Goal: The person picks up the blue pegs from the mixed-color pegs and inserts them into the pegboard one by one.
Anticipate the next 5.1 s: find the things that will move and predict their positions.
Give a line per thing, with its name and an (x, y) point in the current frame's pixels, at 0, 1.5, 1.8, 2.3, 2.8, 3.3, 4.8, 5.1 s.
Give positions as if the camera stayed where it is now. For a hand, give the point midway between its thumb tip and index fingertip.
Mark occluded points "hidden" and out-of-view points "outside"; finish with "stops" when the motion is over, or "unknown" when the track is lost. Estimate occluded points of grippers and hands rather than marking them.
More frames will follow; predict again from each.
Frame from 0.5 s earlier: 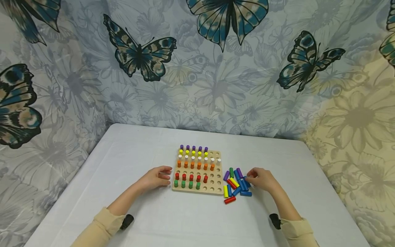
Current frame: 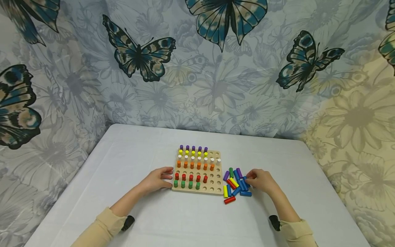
blue wooden peg: (246, 181) (236, 168) (225, 166) (208, 165) (196, 165) (187, 167) (178, 170) (178, 170)
right hand: (252, 180) (241, 170) (229, 168) (212, 167) (199, 167) (190, 168) (184, 168) (190, 167)

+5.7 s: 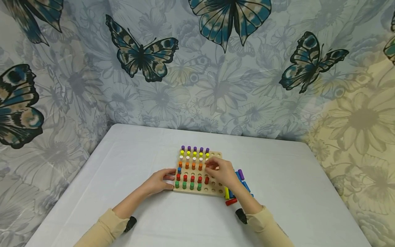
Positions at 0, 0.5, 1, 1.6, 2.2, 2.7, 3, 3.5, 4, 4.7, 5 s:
blue wooden peg: (246, 187) (246, 187) (246, 187) (246, 187) (246, 187) (246, 185) (246, 185) (247, 185) (246, 181) (237, 175) (234, 173)
right hand: (210, 168) (227, 169) (241, 173) (251, 180) (251, 184) (252, 186) (251, 186) (252, 186) (251, 183) (243, 177) (239, 175)

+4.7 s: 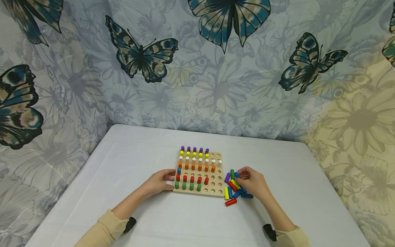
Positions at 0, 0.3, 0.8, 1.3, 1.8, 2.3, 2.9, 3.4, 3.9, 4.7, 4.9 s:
blue wooden peg: (237, 175) (233, 174) (224, 170) (215, 168) (205, 167) (195, 168) (188, 169) (187, 170) stops
right hand: (243, 178) (239, 176) (230, 172) (219, 170) (209, 169) (200, 170) (193, 171) (191, 171) (191, 172) (197, 170) (201, 169)

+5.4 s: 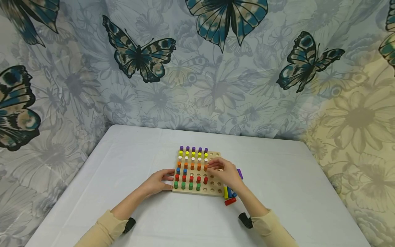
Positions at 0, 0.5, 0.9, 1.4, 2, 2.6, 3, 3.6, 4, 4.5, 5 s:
blue wooden peg: (242, 186) (242, 186) (242, 186) (242, 186) (242, 186) (242, 184) (242, 183) (241, 180) (237, 176) (229, 174) (222, 172)
right hand: (213, 168) (227, 169) (237, 171) (247, 176) (246, 183) (247, 185) (247, 185) (246, 183) (243, 179) (234, 175) (227, 173)

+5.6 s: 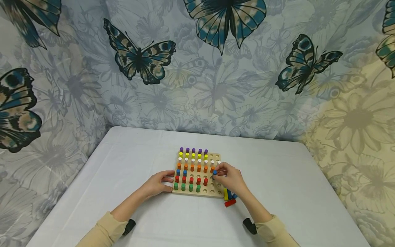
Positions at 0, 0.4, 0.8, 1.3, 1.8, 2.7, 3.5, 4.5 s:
blue wooden peg: (215, 173) (208, 171) (202, 170) (196, 172) (194, 172) stops
right hand: (220, 175) (213, 173) (207, 172) (200, 173) (198, 173) (198, 174) (210, 172) (228, 170)

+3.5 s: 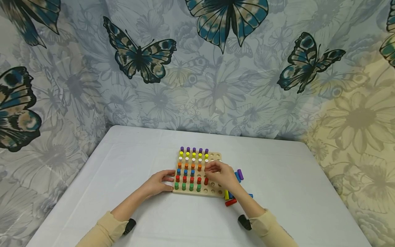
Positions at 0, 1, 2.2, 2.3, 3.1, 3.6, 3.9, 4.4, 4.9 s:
blue wooden peg: (238, 177) (238, 177) (238, 177) (238, 177) (236, 175) (236, 174) (235, 172) (231, 171) (226, 172)
right hand: (211, 172) (229, 170) (242, 174) (241, 174) (240, 177) (240, 175) (239, 173) (236, 173) (230, 173)

